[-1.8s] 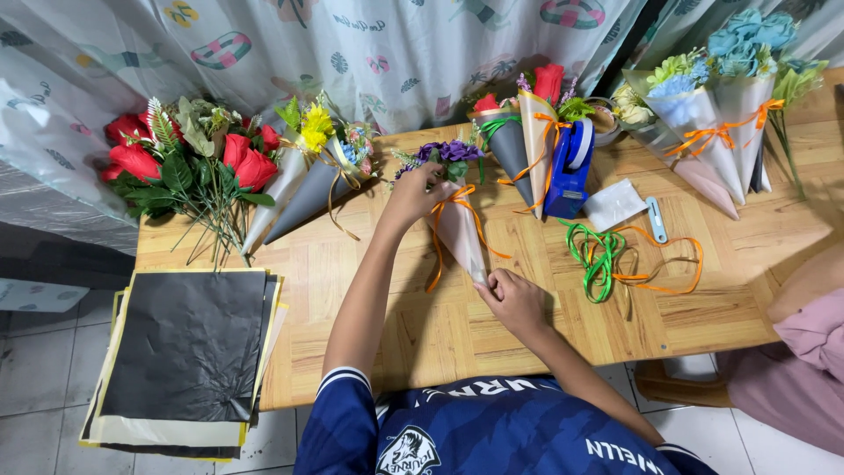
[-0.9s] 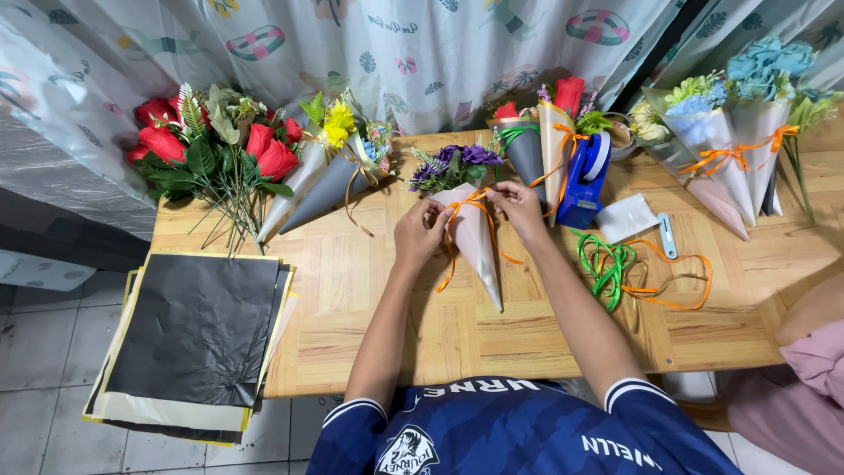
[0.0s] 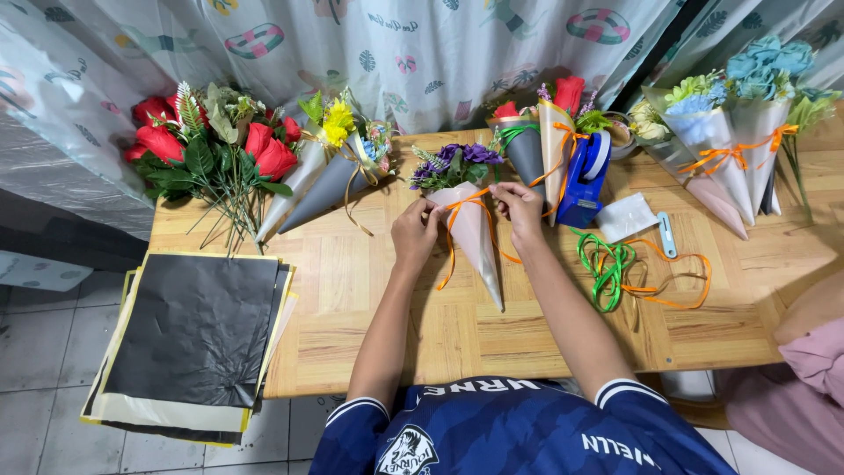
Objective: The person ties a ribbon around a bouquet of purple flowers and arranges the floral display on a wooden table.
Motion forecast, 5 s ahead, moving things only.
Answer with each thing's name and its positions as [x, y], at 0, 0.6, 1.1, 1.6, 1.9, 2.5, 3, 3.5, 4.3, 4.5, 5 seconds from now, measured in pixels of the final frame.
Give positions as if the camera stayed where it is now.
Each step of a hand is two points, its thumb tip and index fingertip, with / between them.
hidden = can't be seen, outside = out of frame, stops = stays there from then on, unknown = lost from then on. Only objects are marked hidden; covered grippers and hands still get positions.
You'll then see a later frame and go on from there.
left hand: [442, 208]/[436, 213] [445, 211]/[441, 211] [440, 210]/[439, 210] [467, 197]/[462, 184] [472, 198]/[466, 189] [474, 202]/[466, 183] [471, 202]/[462, 181] [468, 200]/[461, 183] [432, 147]/[436, 143] [438, 157]/[439, 152] [442, 162]/[442, 157]
right hand: [490, 186]/[494, 186] [492, 181]/[488, 186] [499, 183]/[493, 185] [482, 281]/[495, 252] [496, 294]/[510, 279] [517, 281]/[510, 281] [522, 282]/[513, 287] [521, 300]/[521, 295] [515, 300]/[515, 294] [516, 300]/[515, 294] [508, 294]/[506, 295]

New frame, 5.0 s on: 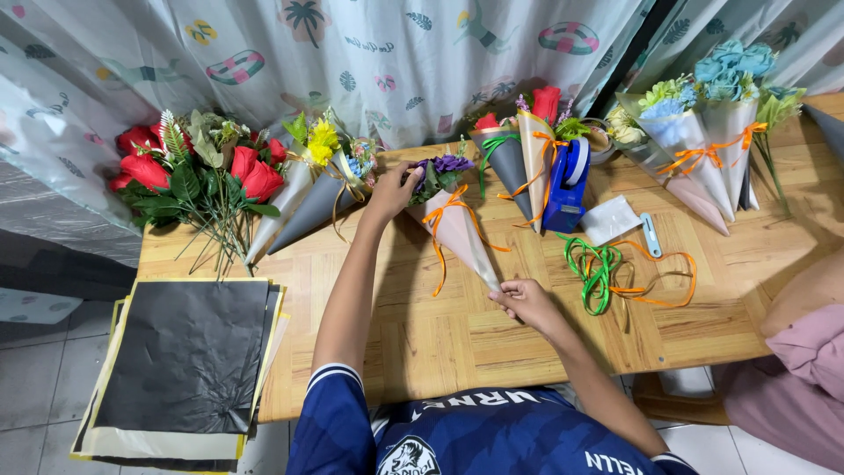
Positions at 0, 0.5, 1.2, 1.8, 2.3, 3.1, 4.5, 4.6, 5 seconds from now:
left hand: [421, 170]/[422, 166] [418, 186]/[424, 183] [415, 198]/[425, 199] [404, 207]/[417, 199] [400, 204]/[406, 203] [409, 196]/[414, 199] [358, 163]/[364, 148] [362, 154]/[366, 142] [392, 193]/[394, 195]
right hand: [493, 296]/[492, 297] [492, 294]/[493, 300] [490, 296]/[491, 299] [490, 295]/[490, 297] [489, 293]/[490, 296] [491, 292]/[490, 297] [492, 289]/[494, 297] [494, 286]/[495, 296] [509, 271]/[498, 279]

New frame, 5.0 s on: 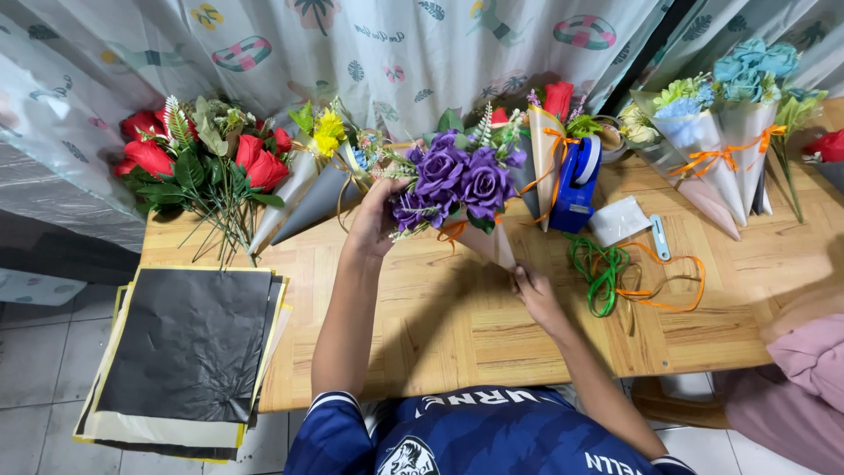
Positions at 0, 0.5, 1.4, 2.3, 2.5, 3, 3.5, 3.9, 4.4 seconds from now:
purple flower bouquet in pale pink cone with orange ribbon: [468, 208] [481, 222] [457, 194] [472, 212] [476, 208] [481, 207] [481, 211] [482, 211] [468, 210]
left hand: [401, 182]/[404, 184] [433, 176]/[432, 187] [364, 159]/[414, 155] [403, 205]/[425, 201] [413, 208]/[427, 202] [416, 213]/[430, 205] [418, 214]/[431, 211] [421, 207]/[427, 204] [411, 200]/[418, 199]
right hand: [516, 265]/[504, 273] [527, 259]/[516, 274] [521, 255]/[510, 266] [458, 237]/[471, 219] [451, 238]/[471, 195] [452, 219]/[466, 209] [461, 207]/[472, 214] [469, 204]/[483, 205] [483, 236]/[465, 215]

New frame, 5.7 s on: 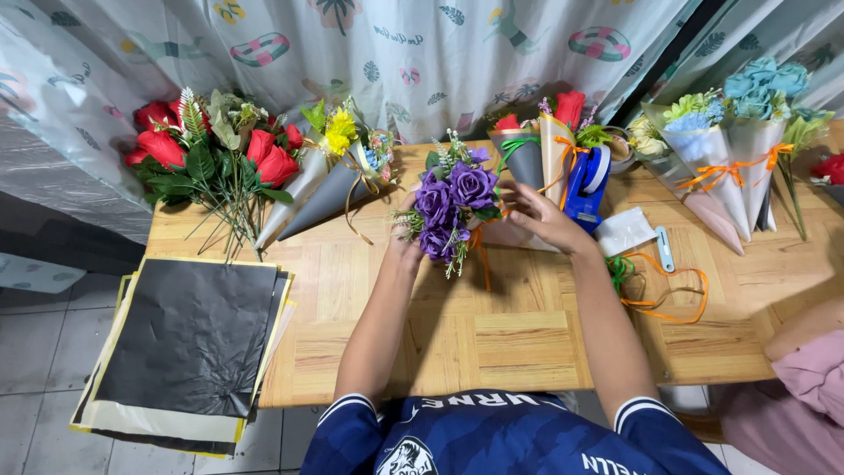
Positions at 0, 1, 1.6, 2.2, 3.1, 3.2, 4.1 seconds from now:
purple flower bouquet in pale pink cone with orange ribbon: [480, 216] [468, 227] [444, 215] [438, 210] [465, 213] [463, 213] [452, 209]
left hand: [361, 239]/[371, 225] [421, 188]/[425, 163] [416, 180]/[419, 153] [410, 179]/[414, 150] [413, 176]/[417, 153] [410, 175]/[414, 153] [412, 177]/[420, 161]
right hand: [505, 216]/[499, 182] [531, 247]/[524, 279] [531, 256]/[521, 260] [537, 258]/[522, 253] [496, 225]/[499, 218] [501, 227]/[503, 227] [459, 256]/[461, 241]

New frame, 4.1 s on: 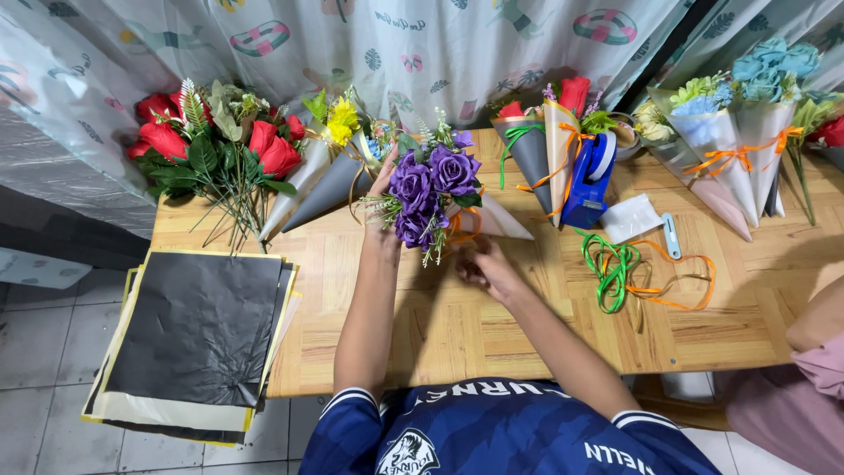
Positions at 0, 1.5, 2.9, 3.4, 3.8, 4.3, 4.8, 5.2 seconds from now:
purple flower bouquet in pale pink cone with orange ribbon: [451, 205] [460, 199] [473, 200] [470, 205] [469, 215] [474, 221] stops
left hand: [410, 173]/[418, 156] [415, 157]/[415, 140] [453, 181]/[444, 184] [449, 182]/[445, 187] [452, 191]/[446, 193] [459, 203]/[455, 198] stops
right hand: [458, 252]/[461, 236] [518, 279]/[523, 276] [510, 283]/[517, 282] [481, 302]/[498, 311] [500, 193]/[494, 184] [495, 194]/[488, 175] [498, 200]/[490, 183] [500, 198]/[491, 191]

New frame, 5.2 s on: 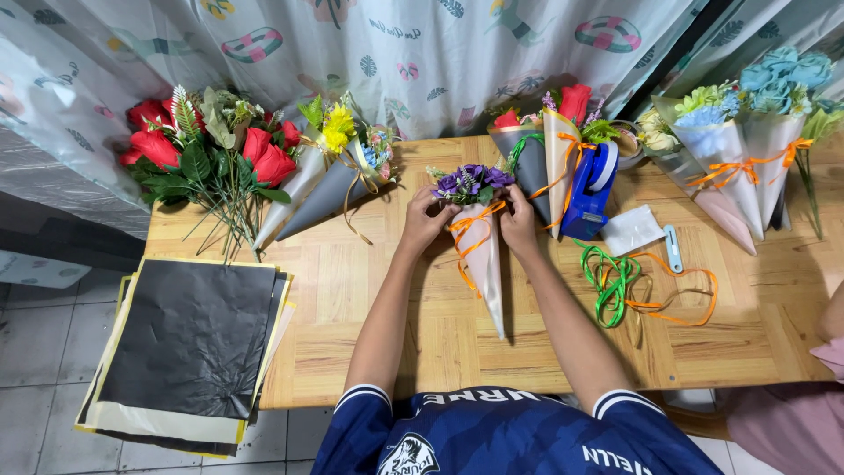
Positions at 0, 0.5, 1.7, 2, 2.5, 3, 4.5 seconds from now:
purple flower bouquet in pale pink cone with orange ribbon: [475, 228] [473, 228] [453, 231] stops
red flower bouquet in gray cone with green ribbon: [526, 158] [526, 158] [515, 172] [515, 168] [518, 154] [523, 162] [523, 162]
left hand: [462, 206]/[453, 202] [463, 206]/[453, 187] [436, 211]/[428, 204] [438, 211]/[427, 198] stops
right hand: [501, 200]/[492, 194] [500, 201]/[492, 191] [508, 166]/[505, 156] [513, 163]/[517, 155] [517, 170]/[516, 141] [544, 180]/[553, 160] [575, 157]/[597, 133]

